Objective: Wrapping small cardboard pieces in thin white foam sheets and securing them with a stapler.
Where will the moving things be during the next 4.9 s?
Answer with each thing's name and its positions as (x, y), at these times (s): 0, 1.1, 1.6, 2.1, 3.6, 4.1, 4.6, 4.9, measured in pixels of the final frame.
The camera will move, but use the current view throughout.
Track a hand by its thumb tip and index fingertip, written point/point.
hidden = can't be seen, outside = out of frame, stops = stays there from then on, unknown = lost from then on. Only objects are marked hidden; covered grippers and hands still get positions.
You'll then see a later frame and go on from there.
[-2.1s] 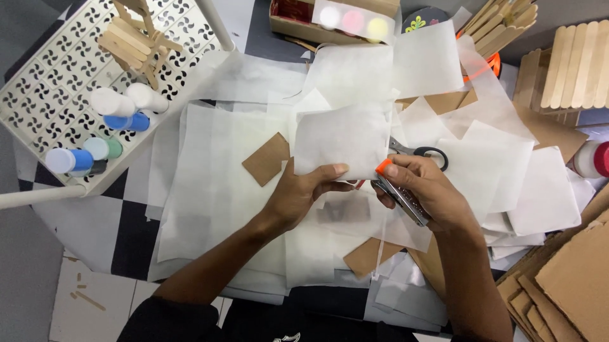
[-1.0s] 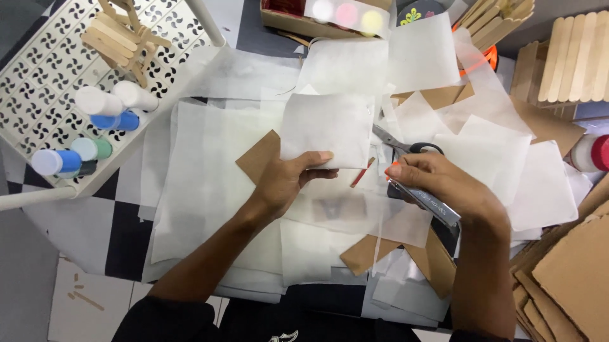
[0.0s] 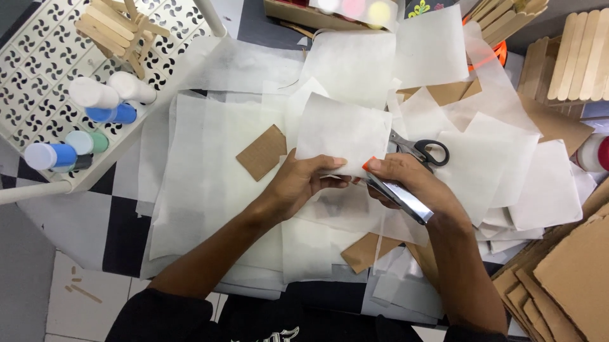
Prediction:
folded white foam sheet packet: (344, 136) (353, 156) (362, 127) (363, 106) (348, 103) (348, 107) (357, 108) (352, 98)
metal stapler with orange tip: (399, 194) (441, 143) (452, 154) (430, 159) hidden hidden hidden hidden
left hand: (346, 160)/(349, 155) (338, 182)/(338, 171) (362, 171)/(356, 142) (345, 150)/(343, 124) (351, 154)/(354, 144) (358, 156)/(360, 147) (354, 159)/(352, 154) (351, 154)/(349, 152)
right hand: (365, 162)/(376, 187) (402, 152)/(428, 126) (417, 134)/(454, 130) (397, 143)/(427, 137) (361, 161)/(364, 156) (367, 160)/(371, 152) (363, 161)/(375, 144) (357, 159)/(359, 159)

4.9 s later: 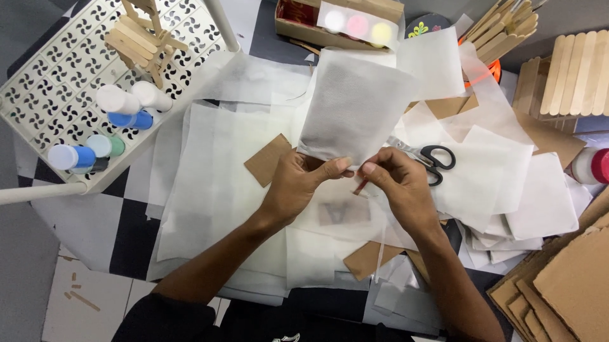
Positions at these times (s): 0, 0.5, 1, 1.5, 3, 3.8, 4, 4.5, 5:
folded white foam sheet packet: (353, 110) (353, 118) (316, 104) (323, 110) (331, 129) (336, 140) (335, 140) (328, 128) (312, 102)
metal stapler with orange tip: hidden hidden (384, 170) (385, 181) (386, 192) (387, 195) (386, 194) (388, 190) (377, 178)
left hand: (352, 162)/(350, 160) (351, 168)/(350, 163) (329, 149)/(328, 137) (338, 153)/(339, 145) (346, 162)/(346, 155) (344, 172)/(343, 167) (341, 173)/(340, 169) (334, 161)/(331, 157) (330, 141)/(323, 145)
right hand: (357, 167)/(359, 168) (354, 174)/(361, 176) (377, 185)/(388, 159) (376, 172)/(368, 169) (369, 172)/(370, 188) (371, 177)/(380, 200) (369, 176)/(378, 197) (373, 169)/(375, 190) (365, 167)/(393, 170)

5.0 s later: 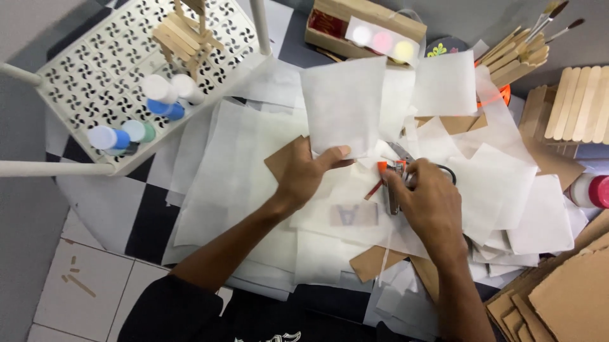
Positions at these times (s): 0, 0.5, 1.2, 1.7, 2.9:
folded white foam sheet packet: (344, 107) (377, 135) (368, 98) (413, 133) (383, 167)
metal stapler with orange tip: (393, 183) (397, 198) (397, 198) (397, 198) hidden
left hand: (357, 144)/(348, 148) (362, 168)/(356, 168) (378, 150)/(369, 125) (397, 183)/(397, 160) (373, 162)/(378, 148)
right hand: (382, 172)/(408, 177) (373, 169)/(371, 173) (403, 170)/(403, 167) (434, 143)/(437, 146) (409, 158)/(418, 153)

